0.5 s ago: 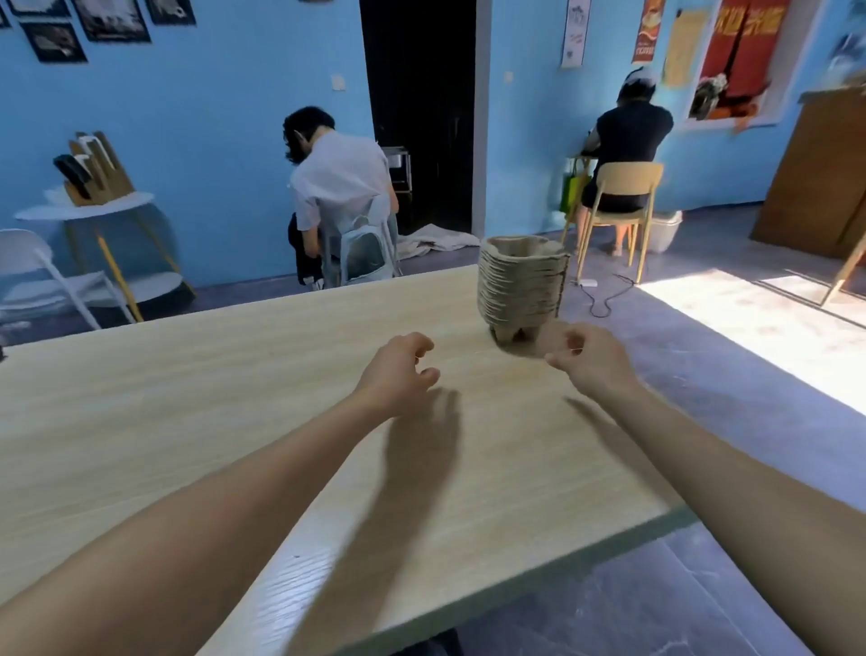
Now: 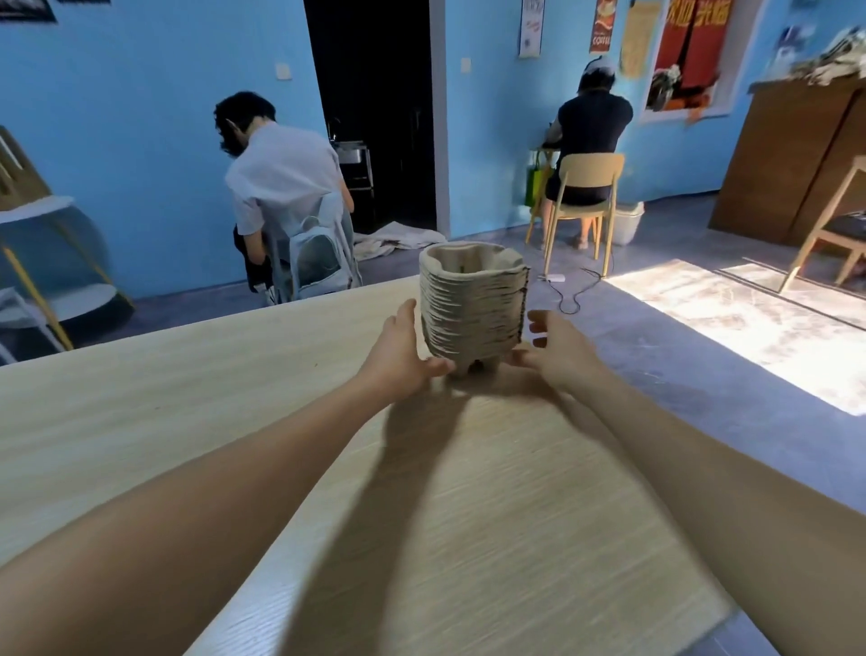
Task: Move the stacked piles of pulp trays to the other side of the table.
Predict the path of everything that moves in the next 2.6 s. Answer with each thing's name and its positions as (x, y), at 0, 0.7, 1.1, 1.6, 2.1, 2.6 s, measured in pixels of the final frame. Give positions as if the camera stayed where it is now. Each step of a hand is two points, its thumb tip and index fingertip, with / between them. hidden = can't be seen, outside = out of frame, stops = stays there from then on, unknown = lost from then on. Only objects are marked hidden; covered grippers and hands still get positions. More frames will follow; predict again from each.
stack of brown pulp trays: (472, 308) (395, 315) (60, 411) outside hidden hidden
left hand: (456, 364)/(416, 298) (384, 385)/(371, 320) (72, 506)/(60, 413) outside unknown
right hand: (501, 356)/(522, 316) (417, 385)/(423, 348) (163, 480)/(158, 441) outside outside outside

